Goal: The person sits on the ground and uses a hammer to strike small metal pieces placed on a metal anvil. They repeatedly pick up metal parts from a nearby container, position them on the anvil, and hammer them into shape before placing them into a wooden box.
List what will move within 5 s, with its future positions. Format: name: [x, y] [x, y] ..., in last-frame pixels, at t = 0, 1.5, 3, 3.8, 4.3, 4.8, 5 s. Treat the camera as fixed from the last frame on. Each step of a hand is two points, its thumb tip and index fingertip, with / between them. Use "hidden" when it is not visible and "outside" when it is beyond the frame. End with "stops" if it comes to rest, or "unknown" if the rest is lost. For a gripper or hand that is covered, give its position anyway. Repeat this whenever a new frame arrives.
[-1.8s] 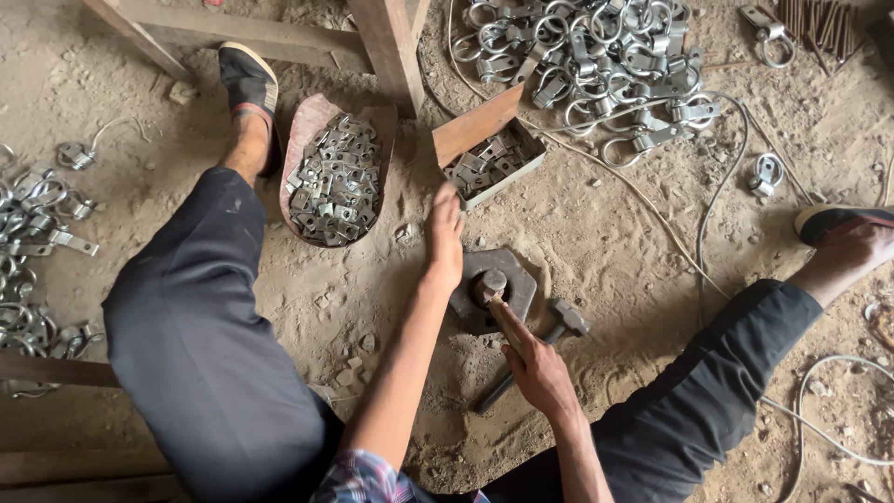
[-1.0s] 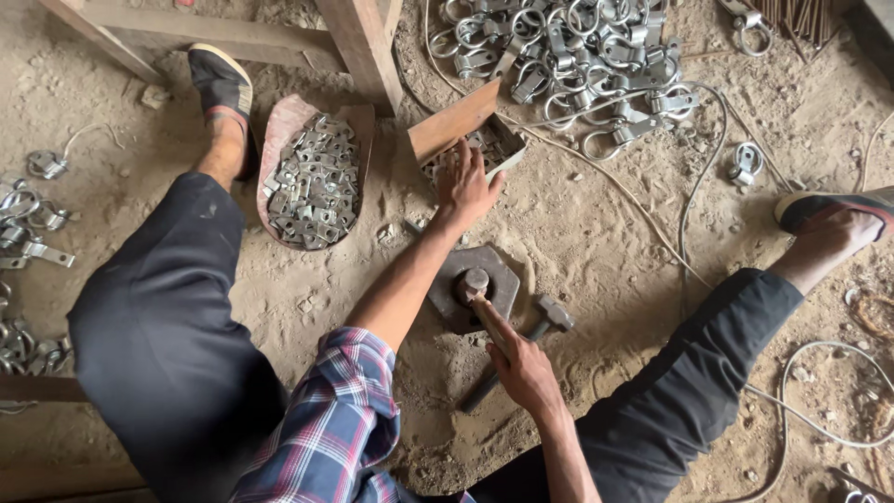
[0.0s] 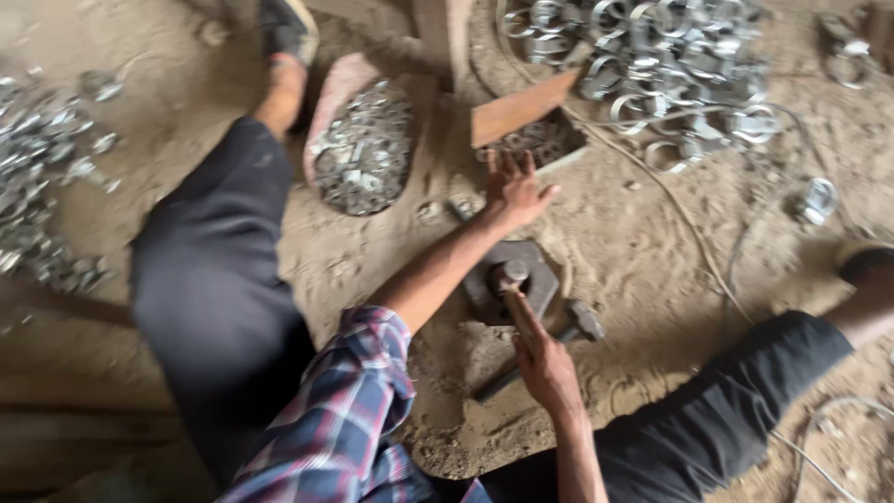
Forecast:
small flat metal plate with a hole: hidden hidden hidden hidden [578, 384] [644, 451] hidden
left hand: [555, 187]/[524, 150] [364, 140]/[334, 126] [511, 198]/[513, 185] [582, 180]/[586, 187] [564, 392]/[579, 375] [642, 473]/[653, 435] [618, 467]/[628, 437]
right hand: [512, 336]/[513, 294] [509, 330]/[518, 288] [391, 434]/[402, 399] [620, 412]/[692, 399] [621, 392]/[678, 386] [621, 410]/[667, 377] [620, 389]/[669, 380]

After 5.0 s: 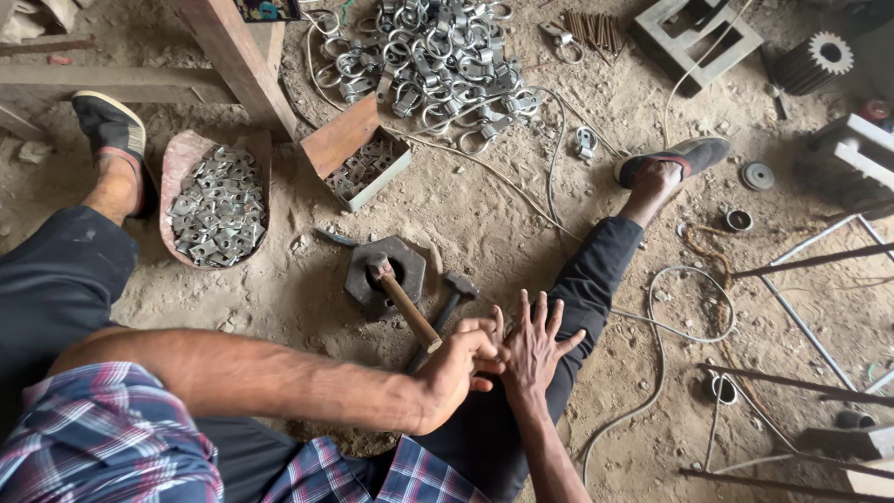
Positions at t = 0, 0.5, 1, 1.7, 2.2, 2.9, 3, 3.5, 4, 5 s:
small flat metal plate with a hole: hidden hidden hidden hidden hidden [442, 306] [454, 312] [467, 315] [461, 332] [449, 318]
left hand: [490, 351]/[496, 332] [477, 326]/[480, 345] [540, 491]/[593, 429] outside outside [450, 275]/[464, 296] [456, 281]/[474, 299] [459, 287]/[492, 296] [445, 299]/[481, 304] [431, 285]/[463, 291]
right hand: [498, 316]/[528, 292] [502, 327]/[507, 319] [499, 336]/[508, 313] [494, 325]/[508, 312] [495, 320]/[504, 310] [501, 321]/[507, 309] [500, 319]/[508, 306] [509, 327]/[519, 314] [501, 332]/[510, 311] [498, 314]/[504, 301]

